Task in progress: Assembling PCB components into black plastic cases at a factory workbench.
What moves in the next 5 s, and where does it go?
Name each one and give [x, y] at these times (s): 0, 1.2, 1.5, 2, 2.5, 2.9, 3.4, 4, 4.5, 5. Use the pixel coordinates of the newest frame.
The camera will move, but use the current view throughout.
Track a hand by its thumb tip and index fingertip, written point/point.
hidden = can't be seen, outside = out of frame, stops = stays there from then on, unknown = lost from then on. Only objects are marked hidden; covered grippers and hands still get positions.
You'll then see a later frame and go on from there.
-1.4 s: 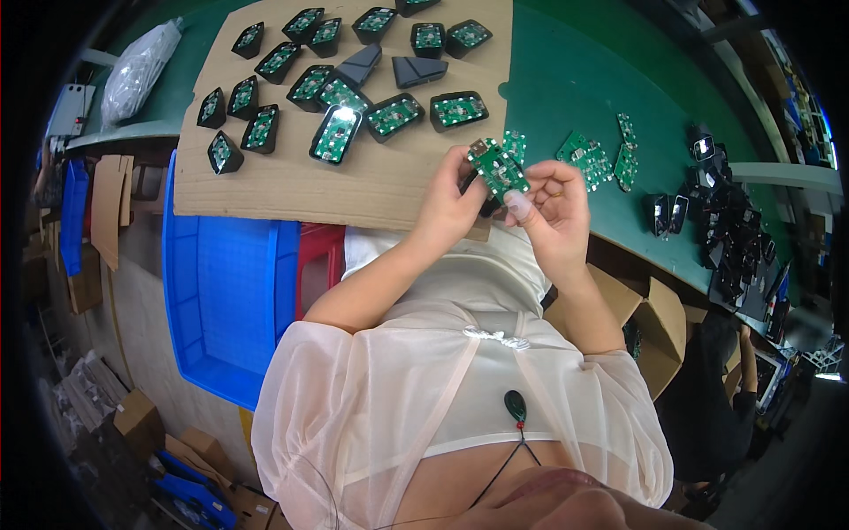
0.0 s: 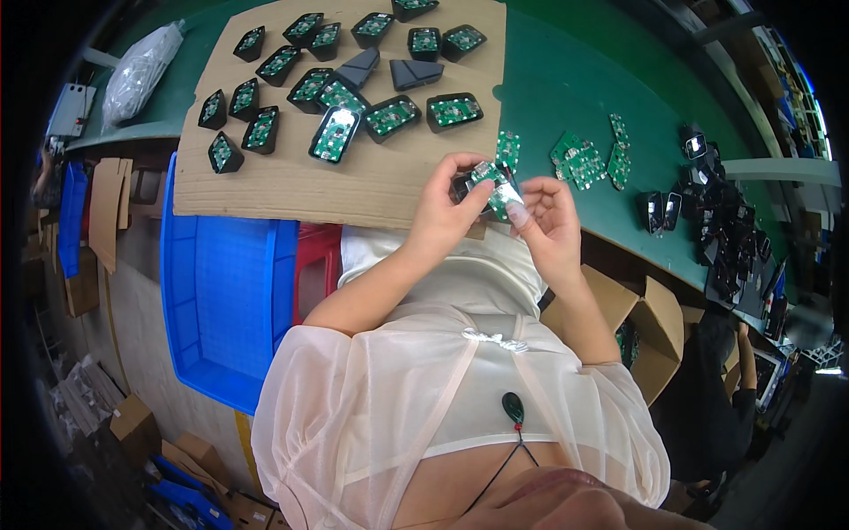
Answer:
green circuit board: [497, 189] [508, 225] [502, 208] [497, 206] [491, 208] [491, 211] [491, 205] [477, 194] [487, 214] [470, 225]
left hand: [493, 183]/[487, 161] [500, 196]/[503, 191] [495, 187]/[494, 163] [485, 189]/[487, 170] [483, 189]/[486, 173] [483, 189]/[483, 176] [479, 190]/[477, 174] [471, 181]/[467, 164] [475, 207]/[478, 176] [465, 207]/[456, 187]
right hand: [510, 209]/[522, 184] [513, 208]/[519, 194] [519, 214]/[525, 202] [519, 224]/[519, 207] [511, 225]/[512, 216] [514, 226]/[507, 214] [509, 216]/[509, 173] [484, 190]/[488, 169] [508, 219]/[515, 191] [485, 237]/[475, 221]

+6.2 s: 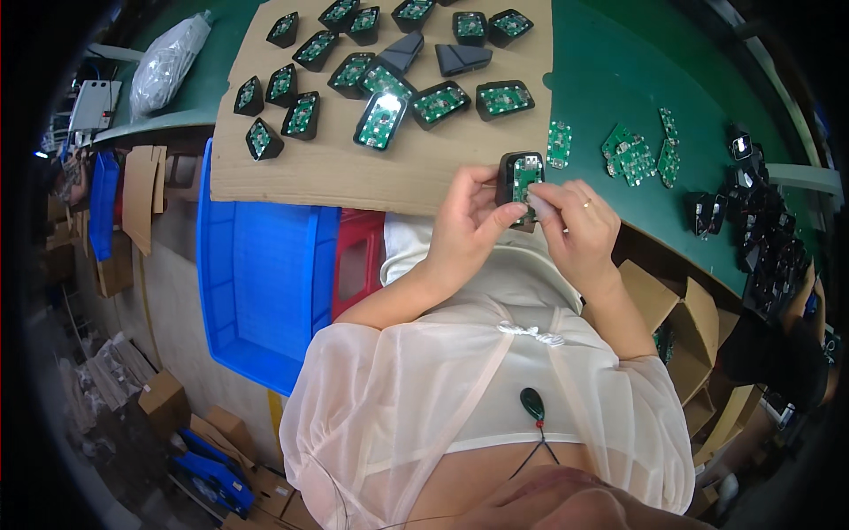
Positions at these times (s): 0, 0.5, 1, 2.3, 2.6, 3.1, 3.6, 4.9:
black plastic case: [520, 185] [523, 185] [524, 192] outside outside outside stops
green circuit board: [527, 187] [533, 188] [529, 191] outside outside outside stops
black plastic case: [699, 212] [699, 212] [699, 212] [699, 212] [699, 212] [700, 207] [625, 196] [544, 214]
left hand: [525, 205]/[505, 171] [527, 209]/[508, 169] [531, 214]/[511, 175] outside outside [531, 135]/[543, 119] [611, 193]/[614, 169] [527, 201]/[534, 182]
right hand: [539, 206]/[541, 189] [548, 209]/[546, 192] [547, 209]/[543, 193] [597, 181]/[589, 163] [739, 195]/[745, 189] [686, 220]/[696, 219] [625, 222]/[643, 206] [679, 135]/[661, 109]

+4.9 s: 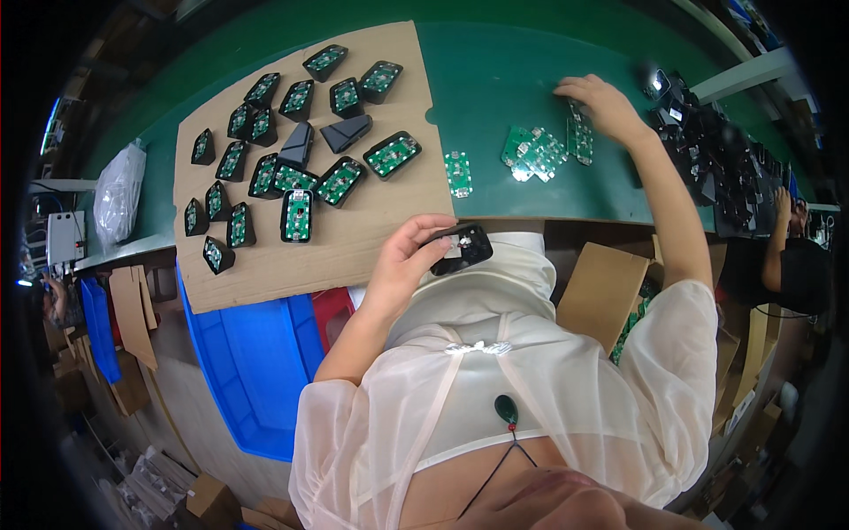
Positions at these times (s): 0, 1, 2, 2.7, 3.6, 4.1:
black plastic case: [459, 248] [469, 214] [458, 218] [449, 221] [449, 231] [444, 231]
green circuit board: [576, 109] [481, 206] [476, 229] [480, 235] [483, 223] [482, 218]
left hand: [445, 239]/[448, 218] [465, 210]/[455, 191] [462, 221]/[467, 200] [471, 218]/[467, 212] [466, 233]/[457, 200] [463, 234]/[456, 200]
right hand: [587, 103]/[560, 87] [502, 217]/[513, 198] [495, 218]/[496, 208] [485, 229]/[490, 215] [498, 234]/[498, 227] [496, 234]/[494, 227]

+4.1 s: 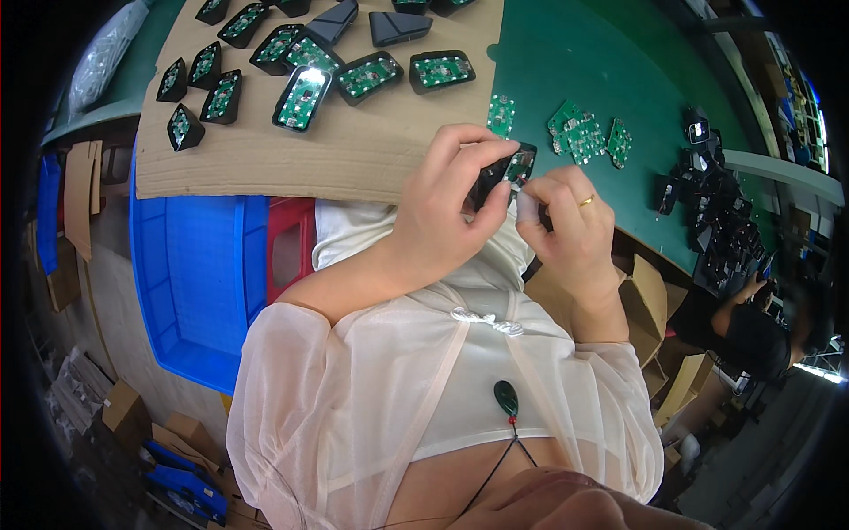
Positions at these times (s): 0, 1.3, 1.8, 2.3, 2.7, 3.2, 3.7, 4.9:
black plastic case: [503, 171] [491, 184] [490, 183] [489, 161] [485, 161] [480, 144] [495, 161] [474, 156]
green circuit board: [517, 174] [507, 212] [504, 206] [502, 174] [500, 169] [500, 144] [511, 162] [488, 179]
left hand: [500, 182]/[514, 144] [509, 184]/[506, 183] [503, 193]/[504, 179] [489, 169]/[493, 157] [486, 176]/[494, 163] [485, 165]/[498, 148] [495, 166]/[497, 128] [475, 168]/[467, 132]
right hand: [527, 196]/[535, 188] [525, 191]/[532, 180] [524, 185]/[537, 180] [523, 193]/[526, 183] [520, 195]/[522, 184] [519, 178]/[520, 166] [517, 170]/[518, 147] [499, 192]/[500, 178]

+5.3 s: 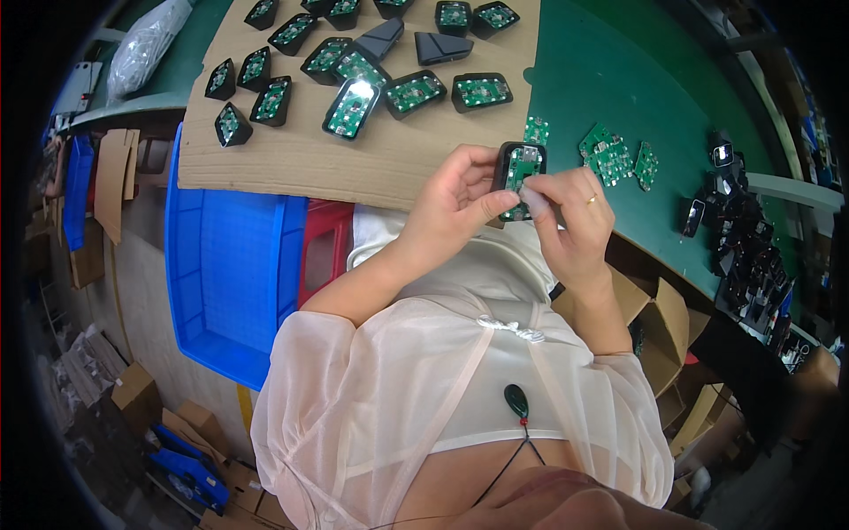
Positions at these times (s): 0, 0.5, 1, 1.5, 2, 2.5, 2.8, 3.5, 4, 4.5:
black plastic case: [520, 179] [514, 174] outside outside outside stops
green circuit board: [523, 182] [516, 172] outside outside outside stops
pile of black plastic cases: [743, 242] [743, 242] [743, 242] [743, 242] [743, 242] [770, 265] [765, 257] [776, 256] [752, 231] [752, 226]
left hand: [514, 195]/[508, 156] [504, 180]/[498, 142] outside outside [515, 45]/[536, 18] [684, 253]/[710, 258] [681, 214]/[711, 211] [671, 254]/[702, 264] [698, 273]/[723, 285] [700, 269]/[720, 268]
right hand: [529, 192]/[537, 182] [506, 195]/[529, 141] [525, 165]/[530, 132] [720, 198]/[724, 198] [748, 284]/[745, 287] [737, 284]/[741, 286] [725, 260]/[727, 262] [755, 283]/[755, 283] [739, 257]/[743, 254] [772, 280]/[775, 279]

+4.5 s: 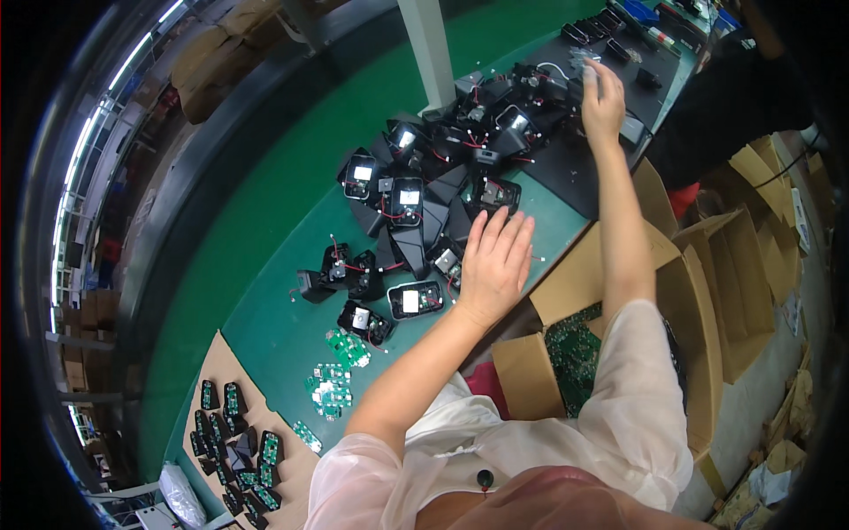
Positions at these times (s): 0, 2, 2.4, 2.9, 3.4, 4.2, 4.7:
pile of black plastic cases: [435, 185] [429, 197] [416, 201] [422, 207] [422, 207] [422, 211] [406, 219]
left hand: [525, 248]/[530, 216] [533, 253]/[539, 238] [528, 254]/[532, 239] [531, 249]/[532, 235] [534, 247]/[535, 235] [536, 316]/[556, 293] [508, 307]/[527, 286]
right hand: [588, 68]/[588, 60] [524, 88]/[526, 84] [445, 79]/[441, 70] [485, 82]/[474, 69] [480, 90]/[480, 77] [536, 105]/[535, 104] [570, 200]/[563, 182]

